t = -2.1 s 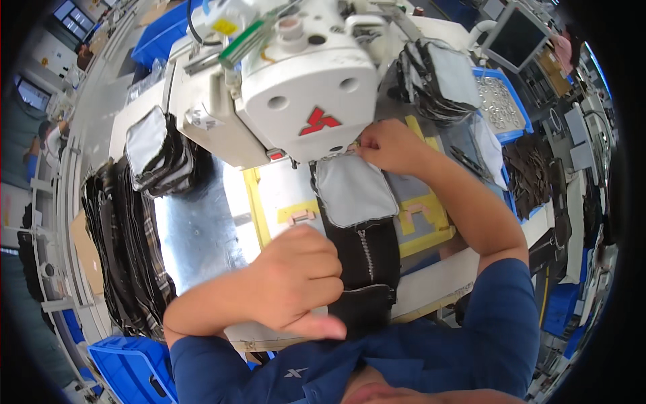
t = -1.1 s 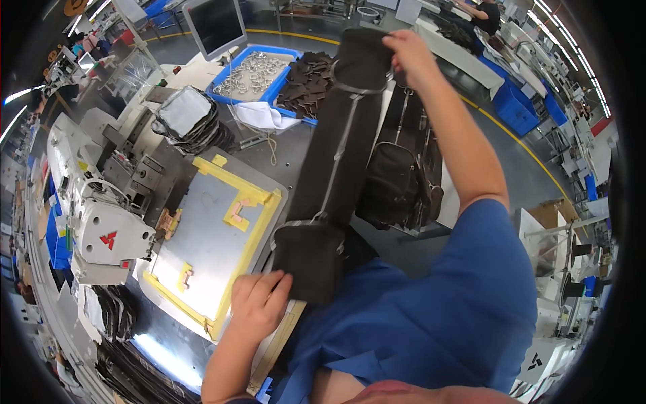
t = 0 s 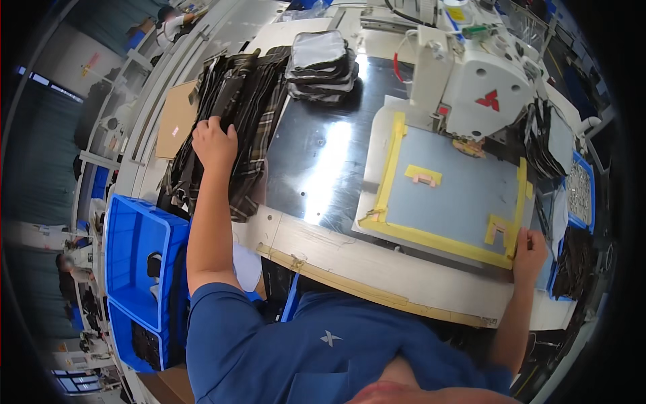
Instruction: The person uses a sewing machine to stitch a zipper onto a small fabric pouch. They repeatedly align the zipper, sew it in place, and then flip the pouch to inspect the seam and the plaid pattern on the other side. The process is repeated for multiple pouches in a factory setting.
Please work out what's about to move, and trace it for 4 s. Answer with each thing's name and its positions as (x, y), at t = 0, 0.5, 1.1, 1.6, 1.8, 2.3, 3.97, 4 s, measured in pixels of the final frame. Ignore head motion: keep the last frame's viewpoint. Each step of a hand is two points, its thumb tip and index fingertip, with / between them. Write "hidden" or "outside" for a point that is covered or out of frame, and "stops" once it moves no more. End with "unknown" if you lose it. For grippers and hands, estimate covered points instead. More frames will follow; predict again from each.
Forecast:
dark zipper panel with plaid lining: (228, 111) (213, 120) (462, 186) (455, 197) (444, 206) (457, 208) (443, 213) (443, 213)
left hand: (231, 126)/(219, 120) (201, 104)/(197, 113) (437, 175)/(439, 164) (450, 178)/(453, 169) (447, 198)/(450, 189) (447, 224)/(456, 206) (421, 230)/(433, 238) (423, 229)/(434, 238)
right hand: (525, 230)/(525, 240) (517, 231)/(519, 239) (454, 235)/(456, 202) (473, 167)/(486, 132) (465, 179)/(465, 156) (478, 189)/(473, 159) (447, 213)/(450, 185) (447, 211)/(450, 183)

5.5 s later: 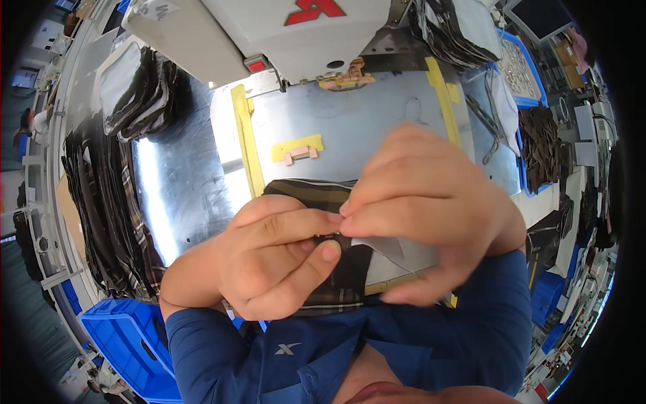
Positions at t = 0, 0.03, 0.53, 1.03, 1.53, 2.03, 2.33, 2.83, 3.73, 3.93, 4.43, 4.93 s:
dark zipper panel with plaid lining: (338, 247) (338, 248) (341, 241) (338, 244) (343, 244) (347, 232) (345, 233) (336, 234) (367, 180) stops
left hand: (316, 257)/(331, 254) (315, 257)/(330, 252) (307, 281)/(304, 243) (312, 241)/(323, 242) (320, 255)/(321, 252) (333, 284)/(343, 249) (328, 256)/(333, 245) (324, 186)/(320, 163) (364, 177)/(349, 106) (360, 185)/(346, 109) (361, 187)/(345, 113) (360, 184)/(347, 114)
right hand: (370, 245)/(362, 223) (367, 246)/(360, 223) (378, 246)/(372, 240) (376, 248)/(372, 246) (376, 252)/(373, 248) (382, 236)/(380, 235) (374, 243)/(371, 243) (354, 194)/(355, 176) (355, 92)/(369, 85) (362, 94)/(382, 97) (375, 91)/(381, 82) (359, 143)/(358, 113)

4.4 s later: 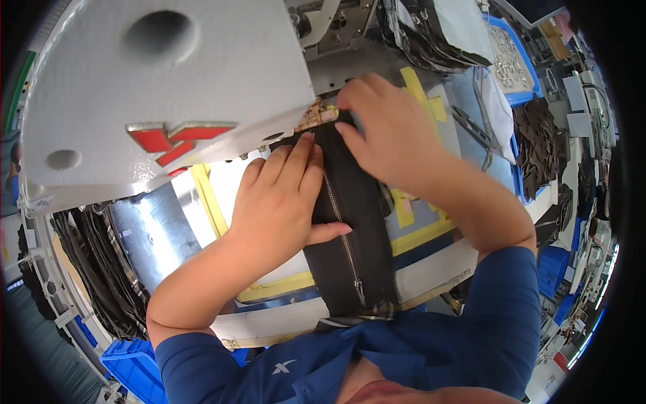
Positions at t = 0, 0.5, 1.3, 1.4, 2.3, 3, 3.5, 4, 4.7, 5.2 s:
dark zipper panel with plaid lining: (345, 222) (343, 224) (341, 221) (338, 222) (346, 226) (346, 225) (344, 227) (345, 229) (326, 229) (315, 232)
small dark brown tab: hidden hidden hidden (514, 115) (337, 125) hidden hidden hidden hidden hidden
left hand: (339, 231)/(313, 153) (338, 228)/(315, 156) (327, 220)/(311, 147) (325, 220)/(308, 148) (339, 231)/(332, 190) (341, 232)/(332, 191) (338, 223)/(326, 175) (331, 210)/(313, 154) (325, 208)/(290, 159) (321, 212)/(284, 164)
right hand: (344, 124)/(351, 110) (331, 188)/(327, 152) (517, 112)/(523, 111) (511, 113)/(517, 111) (337, 131)/(328, 121) (338, 155)/(325, 140) (334, 158)/(325, 141) (337, 159)/(331, 146) (323, 160)/(313, 147) (312, 163)/(304, 151)

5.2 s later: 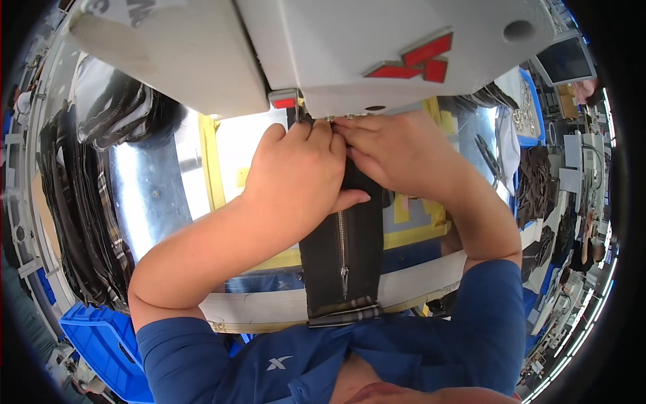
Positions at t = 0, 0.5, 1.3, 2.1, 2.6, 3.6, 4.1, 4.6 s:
dark zipper panel with plaid lining: (342, 217) (347, 218) (364, 211) (371, 213) stops
left hand: (349, 200)/(325, 145) (348, 201)/(329, 138) (354, 202)/(348, 141) (362, 199)/(364, 158) (363, 197)/(363, 152) (359, 202)/(363, 144) (357, 197)/(362, 140) (359, 196)/(362, 141)
right hand: (356, 150)/(349, 137) (358, 152)/(350, 133) (413, 156)/(410, 140) (512, 119)/(515, 119) (418, 143)/(417, 134) (375, 124)/(377, 120) (382, 148)/(374, 126) (384, 149)/(374, 126)

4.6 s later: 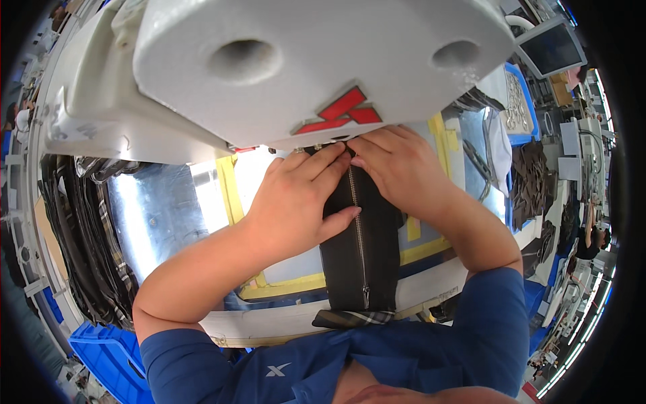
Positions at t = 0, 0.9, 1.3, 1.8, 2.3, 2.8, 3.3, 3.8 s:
dark zipper panel with plaid lining: (360, 230) (334, 233) (338, 231) (333, 233) (333, 239) stops
left hand: (345, 213)/(344, 159) (325, 188)/(311, 151) (328, 185)/(318, 151) (328, 196)/(316, 149) (341, 226)/(310, 148) (347, 232)/(310, 145) (346, 230)/(313, 142) (342, 228)/(313, 141)
right hand: (367, 164)/(356, 142) (339, 153)/(331, 141) (346, 158)/(341, 148) (335, 166)/(332, 141) (329, 193)/(329, 142) (327, 196)/(329, 141) stops

